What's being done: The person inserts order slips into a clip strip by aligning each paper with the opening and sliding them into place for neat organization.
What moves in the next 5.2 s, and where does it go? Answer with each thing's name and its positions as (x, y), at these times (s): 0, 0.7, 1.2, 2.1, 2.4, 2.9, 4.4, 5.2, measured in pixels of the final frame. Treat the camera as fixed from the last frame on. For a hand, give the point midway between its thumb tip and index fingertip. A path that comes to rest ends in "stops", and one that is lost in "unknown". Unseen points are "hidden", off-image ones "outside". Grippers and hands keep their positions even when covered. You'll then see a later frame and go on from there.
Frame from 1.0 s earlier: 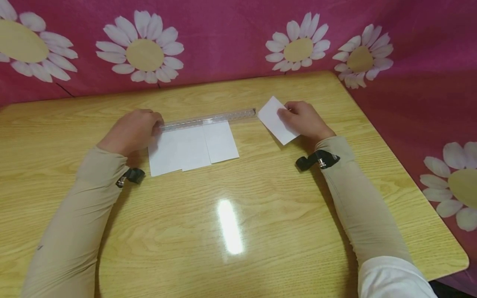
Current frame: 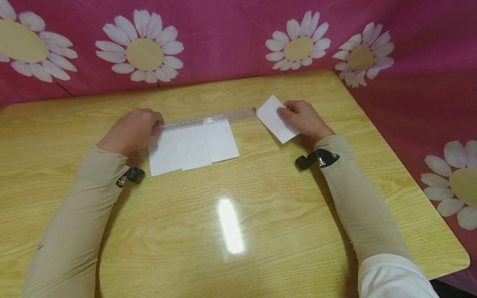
white paper order slip: (278, 119) (274, 121) (273, 121) (269, 123) (268, 123) (267, 123) (265, 124) (263, 125)
right hand: (280, 114) (278, 116) (277, 117) (273, 119) (272, 119) (271, 118) (268, 120) (267, 122)

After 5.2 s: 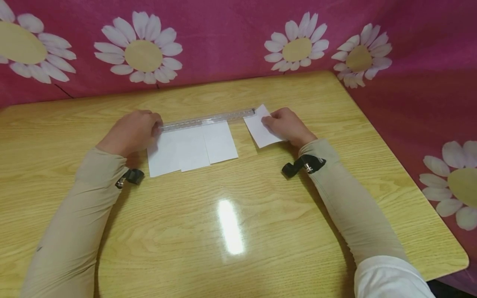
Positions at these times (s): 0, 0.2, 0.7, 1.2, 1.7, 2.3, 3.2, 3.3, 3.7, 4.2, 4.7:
white paper order slip: (262, 126) (262, 126) (260, 126) (258, 127) (257, 127) (257, 128) (254, 128) (254, 128) (253, 129) (250, 130) (248, 132)
right hand: (266, 123) (265, 123) (264, 126) (262, 126) (261, 127) (259, 127) (257, 129) (258, 128) (257, 128) stops

